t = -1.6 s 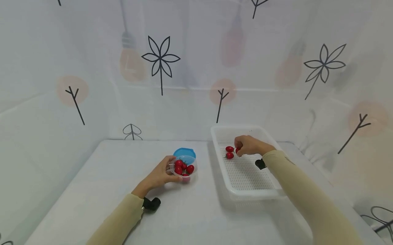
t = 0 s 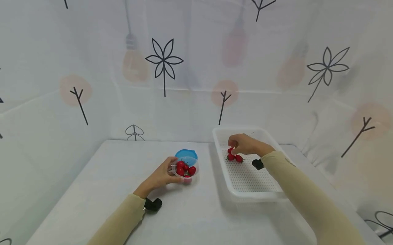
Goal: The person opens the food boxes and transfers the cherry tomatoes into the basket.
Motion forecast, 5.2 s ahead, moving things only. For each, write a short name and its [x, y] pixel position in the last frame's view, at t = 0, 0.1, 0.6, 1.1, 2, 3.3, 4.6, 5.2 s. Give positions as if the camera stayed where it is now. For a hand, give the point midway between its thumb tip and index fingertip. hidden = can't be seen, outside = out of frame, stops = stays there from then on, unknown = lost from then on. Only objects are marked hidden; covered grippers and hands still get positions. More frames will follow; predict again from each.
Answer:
red cherry tomato: [181, 171] [181, 171] [181, 171] [181, 171] [181, 171] [184, 169] [204, 148] [230, 145]
right hand: [236, 150] [233, 149] [217, 148] [200, 156] [186, 173] [189, 178] [209, 150] [235, 148]

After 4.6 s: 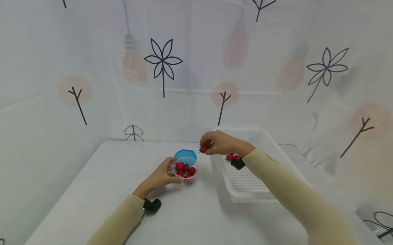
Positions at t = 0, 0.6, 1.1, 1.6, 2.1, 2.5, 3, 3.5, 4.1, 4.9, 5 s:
red cherry tomato: [203, 149] [229, 147] [233, 157] [234, 160] [236, 165] stops
right hand: [209, 151] [235, 149] [241, 157] [239, 162] [240, 163] [236, 156] [221, 143] [205, 146] [193, 162] [188, 170] [188, 170]

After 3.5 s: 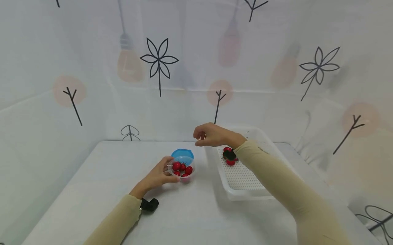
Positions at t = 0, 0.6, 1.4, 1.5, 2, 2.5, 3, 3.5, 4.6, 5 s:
red cherry tomato: [176, 165] [176, 165] [176, 165] [176, 165] [177, 168] [178, 169] [179, 169] [184, 154] [223, 150] [225, 160]
right hand: [200, 143] [188, 159] [183, 167] [183, 167] [182, 170] [183, 172] [183, 171] [190, 157] [229, 153] [230, 163]

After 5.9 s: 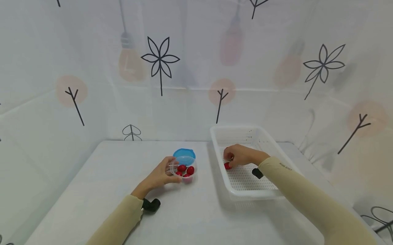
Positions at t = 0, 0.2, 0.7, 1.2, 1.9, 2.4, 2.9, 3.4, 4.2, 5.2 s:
right hand: [233, 163] [231, 157] [216, 143] [197, 149] [190, 163] [189, 168] [186, 169] [184, 172] stops

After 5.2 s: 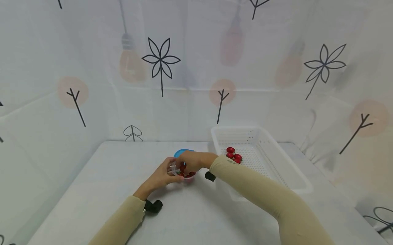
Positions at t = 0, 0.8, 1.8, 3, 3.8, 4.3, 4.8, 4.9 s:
red cherry tomato: [182, 167] [189, 154] [230, 145] [238, 165] [240, 168] stops
right hand: [186, 174] [192, 159] [233, 148] [243, 167] [240, 162] [224, 149] [202, 149] [200, 150]

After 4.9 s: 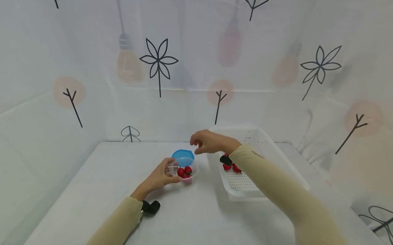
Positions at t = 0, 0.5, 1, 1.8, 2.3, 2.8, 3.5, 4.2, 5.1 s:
red cherry tomato: [181, 172] [181, 172] [181, 172] [181, 172] [180, 171] [180, 171] [183, 160] [203, 145] [237, 152]
right hand: [198, 151] [190, 159] [186, 169] [184, 176] [183, 177] [183, 177] [187, 165] [207, 147] [241, 154]

